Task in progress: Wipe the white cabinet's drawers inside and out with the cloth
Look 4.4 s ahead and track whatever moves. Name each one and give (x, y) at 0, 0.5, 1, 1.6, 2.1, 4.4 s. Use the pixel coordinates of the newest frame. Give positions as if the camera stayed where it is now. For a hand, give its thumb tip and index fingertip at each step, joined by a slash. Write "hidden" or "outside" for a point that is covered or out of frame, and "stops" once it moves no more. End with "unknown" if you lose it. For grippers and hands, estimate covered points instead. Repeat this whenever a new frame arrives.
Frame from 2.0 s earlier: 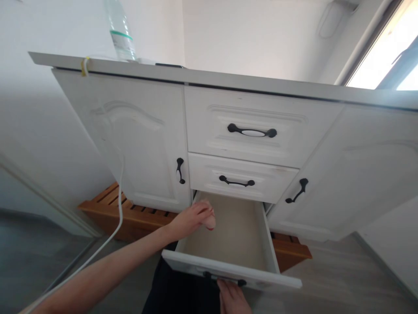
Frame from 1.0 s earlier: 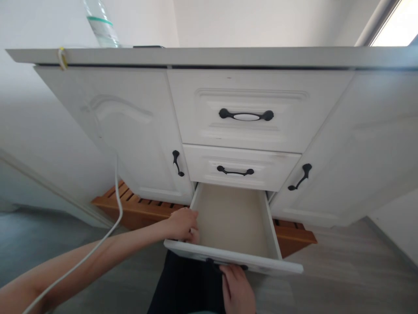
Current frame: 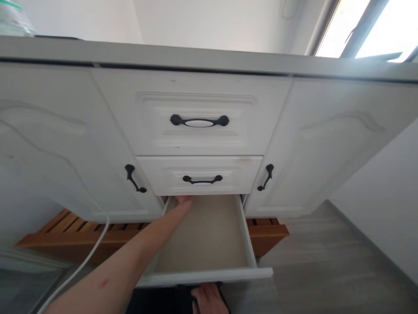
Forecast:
pink and red cloth: hidden hidden (241, 212) (213, 227) (190, 202) (221, 200)

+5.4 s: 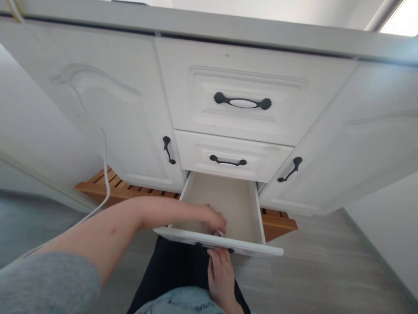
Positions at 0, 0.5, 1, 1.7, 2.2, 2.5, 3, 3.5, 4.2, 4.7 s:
pink and red cloth: (218, 231) (201, 227) (177, 221) (269, 250) (246, 243) (178, 227) (136, 230) (182, 206) (227, 183) hidden
white drawer with black handle: (216, 242) (216, 242) (216, 245) (210, 240) (213, 242) (215, 243) (221, 200) (220, 189) stops
right hand: (215, 261)/(207, 253) (215, 261)/(206, 252) (214, 259)/(207, 252) (221, 235)/(226, 231) unknown

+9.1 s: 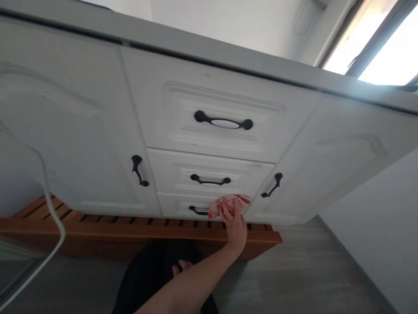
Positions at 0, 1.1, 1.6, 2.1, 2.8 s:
pink and red cloth: (229, 207) (237, 253) (201, 262) (144, 276) (112, 312)
white drawer with black handle: (210, 177) (210, 177) (210, 177) (212, 179) (209, 210)
left hand: (238, 217)/(236, 201) (239, 246)/(239, 240) unknown

